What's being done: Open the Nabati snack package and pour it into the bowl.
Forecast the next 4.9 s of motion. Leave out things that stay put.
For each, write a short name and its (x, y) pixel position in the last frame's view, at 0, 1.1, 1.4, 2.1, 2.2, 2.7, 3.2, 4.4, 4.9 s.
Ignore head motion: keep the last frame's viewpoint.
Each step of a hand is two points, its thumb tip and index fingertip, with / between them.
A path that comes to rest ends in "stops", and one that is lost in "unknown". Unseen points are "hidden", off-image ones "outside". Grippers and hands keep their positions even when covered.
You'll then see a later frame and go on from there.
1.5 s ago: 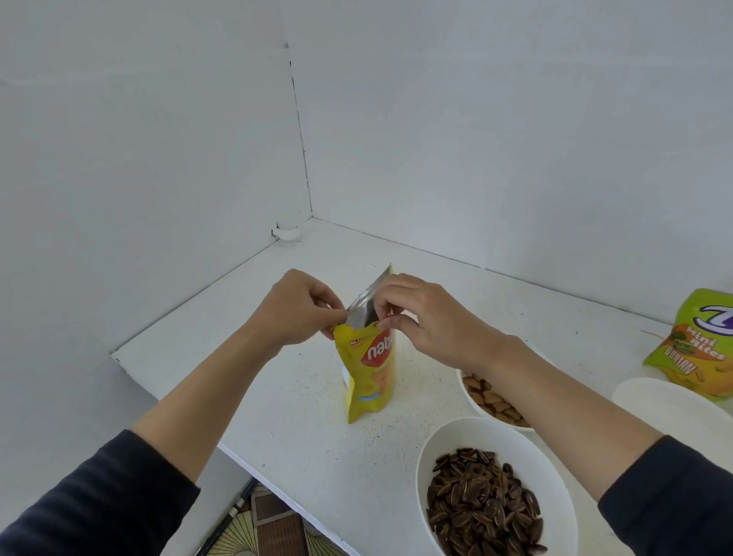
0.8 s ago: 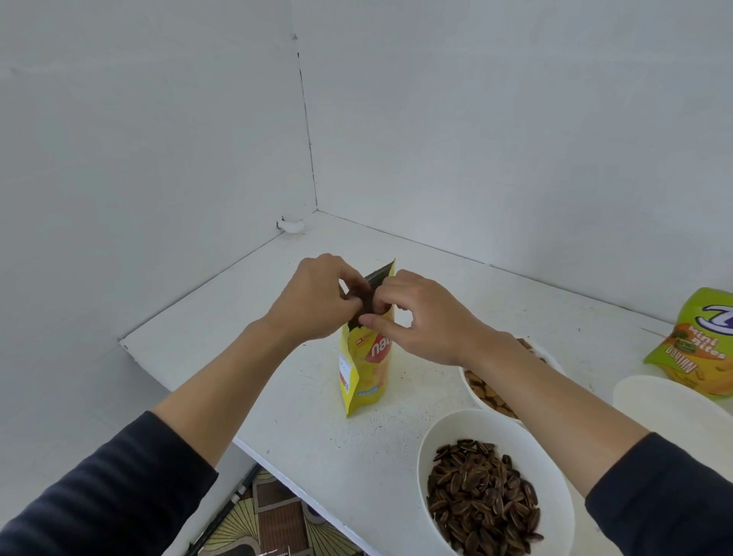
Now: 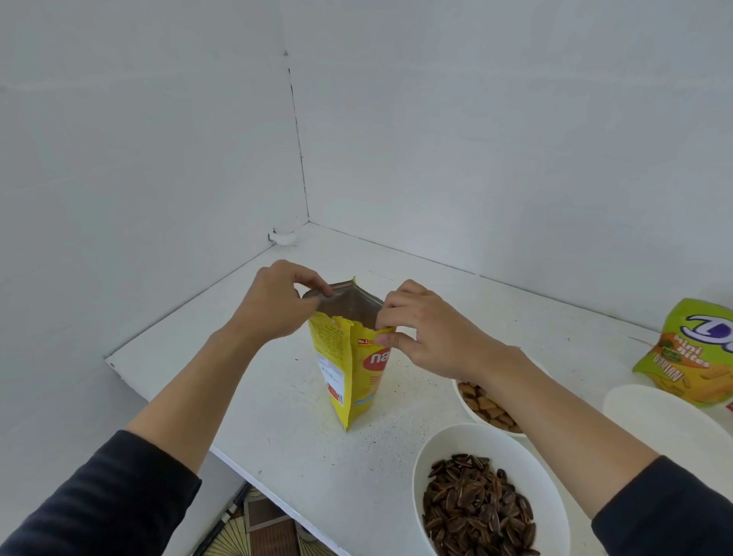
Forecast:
yellow Nabati snack pouch: (349, 353) (421, 264) (462, 275) (615, 308) (629, 319) (661, 350) (649, 358) (673, 352) (694, 338)
left hand: (312, 297)/(331, 299) (372, 269)/(366, 247) (416, 271)/(412, 254) (569, 270)/(566, 246) (589, 275)/(586, 250) (625, 304)/(622, 277) (636, 308)/(632, 283) (690, 298)/(679, 274) outside/(710, 248)
right hand: (374, 335)/(380, 337) (479, 187)/(482, 213) (530, 202)/(531, 211) (702, 295)/(707, 282) (712, 307)/(717, 293) outside (702, 368)/(715, 358) (719, 373)/outside outside

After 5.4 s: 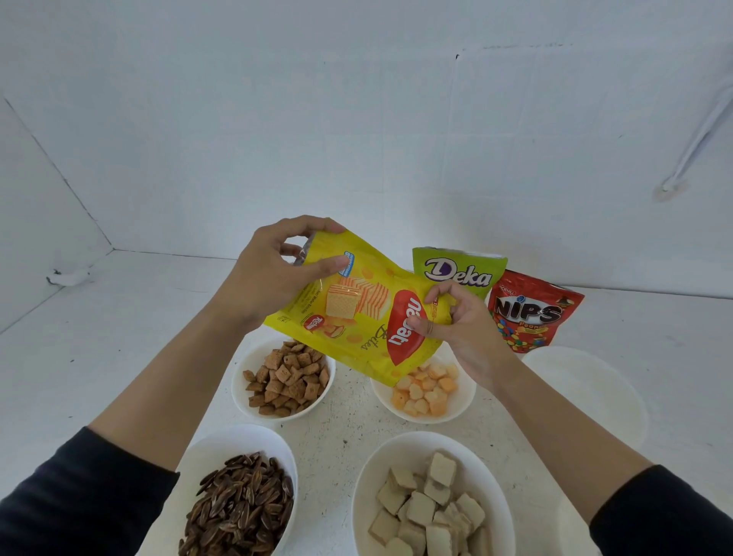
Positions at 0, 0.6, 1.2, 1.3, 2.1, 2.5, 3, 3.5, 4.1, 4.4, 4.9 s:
yellow Nabati snack pouch: (361, 307) (366, 306) (358, 276) (359, 261) (400, 286) (401, 279) (402, 266) (406, 287) (407, 279) (384, 311) (336, 260)
left hand: (349, 257)/(344, 233) (362, 250)/(356, 226) (357, 212)/(350, 189) (357, 190)/(355, 166) (416, 246)/(414, 216) (407, 262)/(422, 193) (390, 234)/(399, 186) (402, 258)/(413, 220) (401, 246)/(411, 207) (367, 284)/(392, 235) (280, 257)/(275, 241)
right hand: (409, 323)/(425, 305) (412, 319)/(430, 303) (407, 292)/(428, 279) (413, 283)/(432, 269) (438, 315)/(454, 309) (440, 309)/(456, 304) (442, 298)/(459, 292) (445, 301)/(462, 306) (453, 286)/(463, 296) (434, 309)/(448, 309) (404, 302)/(441, 277)

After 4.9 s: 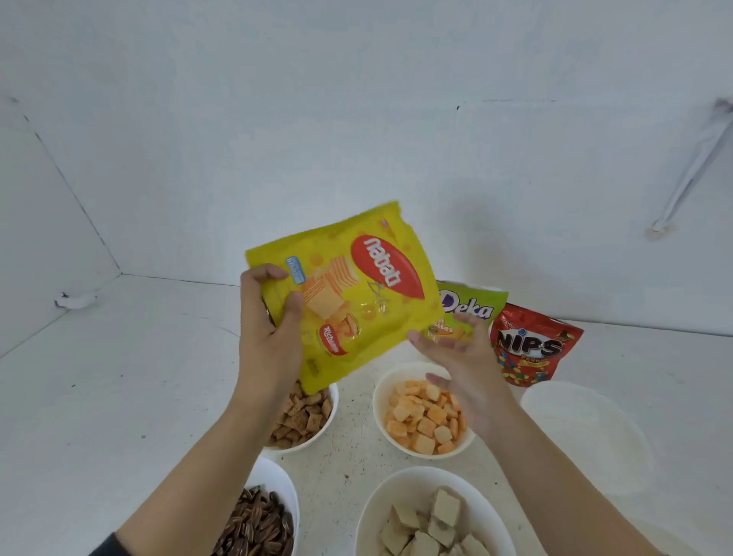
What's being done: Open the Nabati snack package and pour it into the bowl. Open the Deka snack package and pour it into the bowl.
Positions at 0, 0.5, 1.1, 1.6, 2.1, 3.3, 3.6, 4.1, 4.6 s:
yellow Nabati snack pouch: (346, 293) (309, 339) (134, 377) outside outside outside outside outside hidden
left hand: (293, 289)/(289, 274) (264, 384)/(229, 352) (72, 494)/(22, 454) outside outside outside outside outside (232, 285)/(234, 284)
right hand: (409, 335)/(445, 311) (346, 317)/(349, 299) (167, 316)/(173, 308) outside outside outside outside outside (314, 291)/(316, 287)

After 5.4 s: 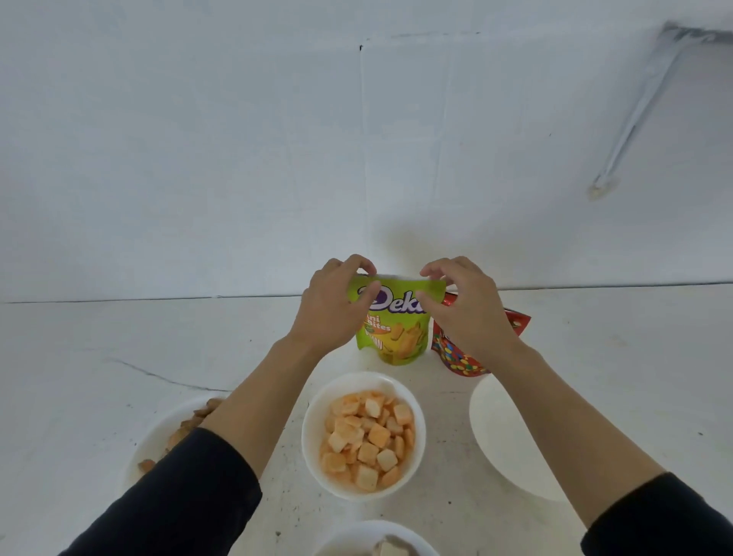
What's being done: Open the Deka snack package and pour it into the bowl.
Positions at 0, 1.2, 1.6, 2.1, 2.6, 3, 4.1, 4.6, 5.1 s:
green Deka snack pouch: (395, 318) outside outside outside outside outside outside outside outside
left hand: (375, 280)/(375, 274) outside outside outside outside outside outside outside outside
right hand: (420, 292)/(421, 277) (14, 303)/(3, 313) outside outside outside outside outside outside outside

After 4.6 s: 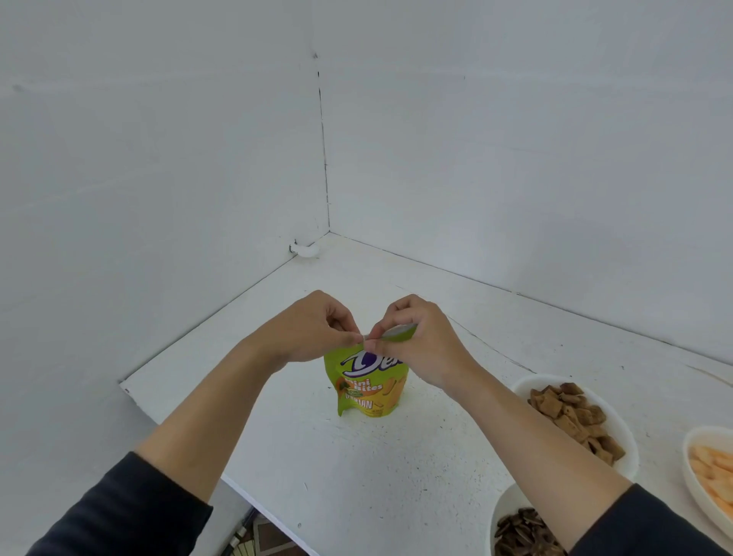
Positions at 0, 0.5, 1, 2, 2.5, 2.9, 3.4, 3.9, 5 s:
green Deka snack pouch: (369, 374) (370, 385) (375, 388) (370, 361) (371, 367) (382, 372) (383, 374) (383, 377) (513, 322)
left hand: (361, 337)/(358, 347) (366, 346)/(365, 354) (368, 347)/(373, 354) (366, 319)/(366, 304) (376, 319)/(399, 342) (356, 316)/(378, 323) (360, 320)/(381, 319) (375, 327)/(401, 319) (492, 328)/(484, 312)
right hand: (360, 345)/(367, 337) (359, 356)/(361, 347) (368, 361)/(370, 346) (384, 356)/(386, 349) (398, 343)/(401, 339) (414, 344)/(416, 344) (394, 358)/(405, 351) (391, 368)/(403, 355) (546, 273)/(558, 279)

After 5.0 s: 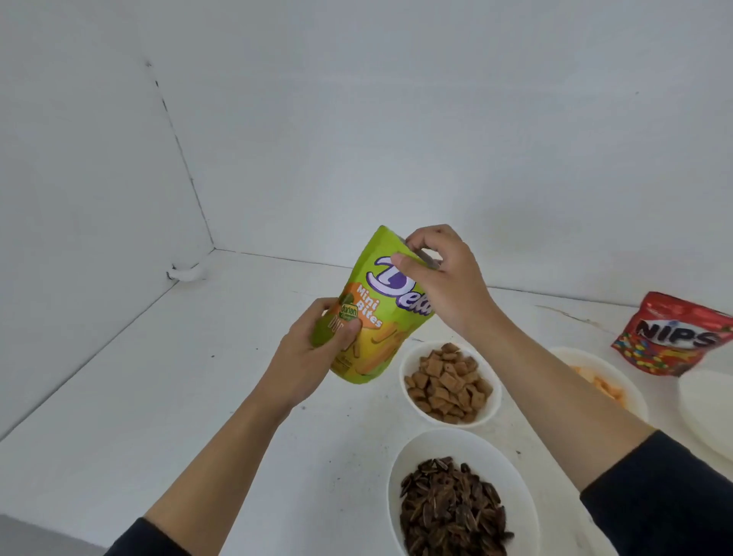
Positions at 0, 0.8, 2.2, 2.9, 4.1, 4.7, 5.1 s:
green Deka snack pouch: (376, 306) (708, 333) outside outside outside outside outside
left hand: (358, 316)/(353, 302) (650, 331)/(653, 322) (727, 345)/outside outside outside outside outside
right hand: (394, 258)/(404, 260) outside outside outside outside outside outside

